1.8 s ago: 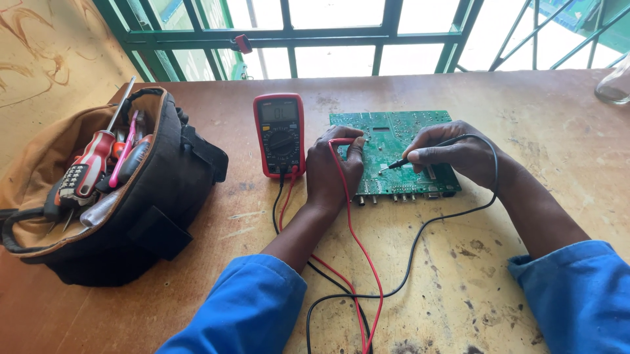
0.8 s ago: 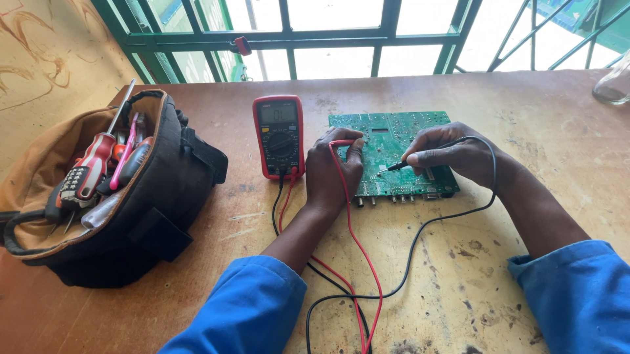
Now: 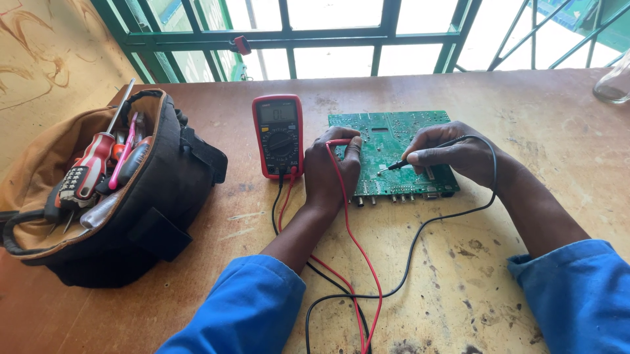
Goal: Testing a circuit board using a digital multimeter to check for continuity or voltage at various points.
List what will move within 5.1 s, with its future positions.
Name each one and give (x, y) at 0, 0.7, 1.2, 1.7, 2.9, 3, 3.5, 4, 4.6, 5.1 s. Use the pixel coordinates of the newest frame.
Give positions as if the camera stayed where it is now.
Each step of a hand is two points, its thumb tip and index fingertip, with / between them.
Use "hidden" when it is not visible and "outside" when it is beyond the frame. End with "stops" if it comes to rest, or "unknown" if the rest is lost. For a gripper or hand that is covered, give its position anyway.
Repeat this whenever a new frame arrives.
black multimeter probe: (425, 153) (425, 154) (429, 145) (427, 147) (415, 140) stops
right hand: (411, 160)/(407, 162) (405, 162)/(395, 161) (394, 158)/(395, 152) (394, 163)/(392, 158) (389, 157)/(389, 157) stops

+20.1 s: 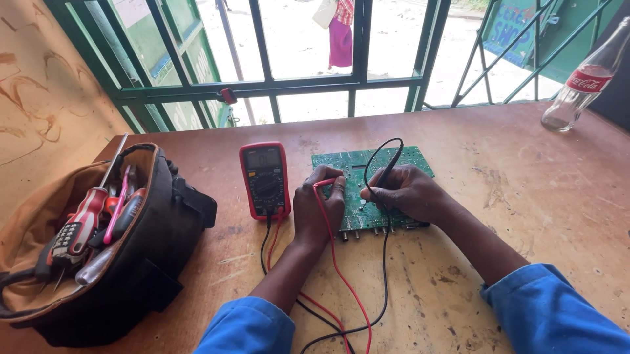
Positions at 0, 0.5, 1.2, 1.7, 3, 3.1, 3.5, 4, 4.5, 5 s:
black multimeter probe: (386, 173) (386, 172) (385, 173) (389, 173) (420, 152) (418, 155) (420, 153) (419, 151) (423, 151) (425, 150)
left hand: (340, 179)/(344, 176) (339, 178)/(344, 175) (339, 179)/(343, 175) (339, 179)/(344, 175) (339, 178)/(343, 174) (339, 178)/(343, 174) (339, 178)/(343, 174) (338, 178)/(342, 174) (337, 178)/(342, 174) (348, 172)/(351, 165)
right hand: (366, 196)/(367, 193) (366, 194)/(367, 192) (363, 192)/(362, 187) (363, 194)/(365, 188) (400, 151)/(401, 153) (399, 153)/(400, 155) (400, 155)/(399, 152) (401, 157)/(402, 152) (401, 152)/(402, 155) (407, 152)/(406, 155)

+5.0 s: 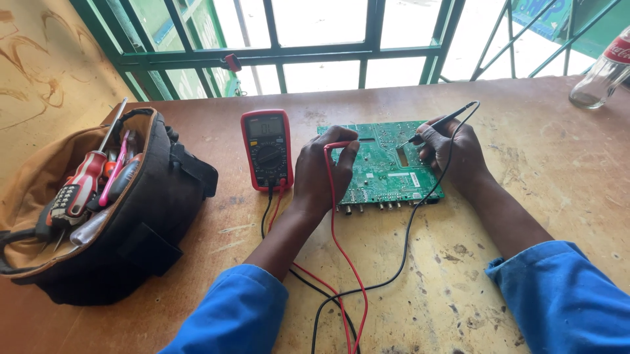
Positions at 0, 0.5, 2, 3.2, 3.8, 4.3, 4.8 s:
red multimeter probe: (341, 145) (378, 143) stops
left hand: (356, 143)/(359, 136) (395, 147)/(400, 138) (392, 148)/(399, 140) stops

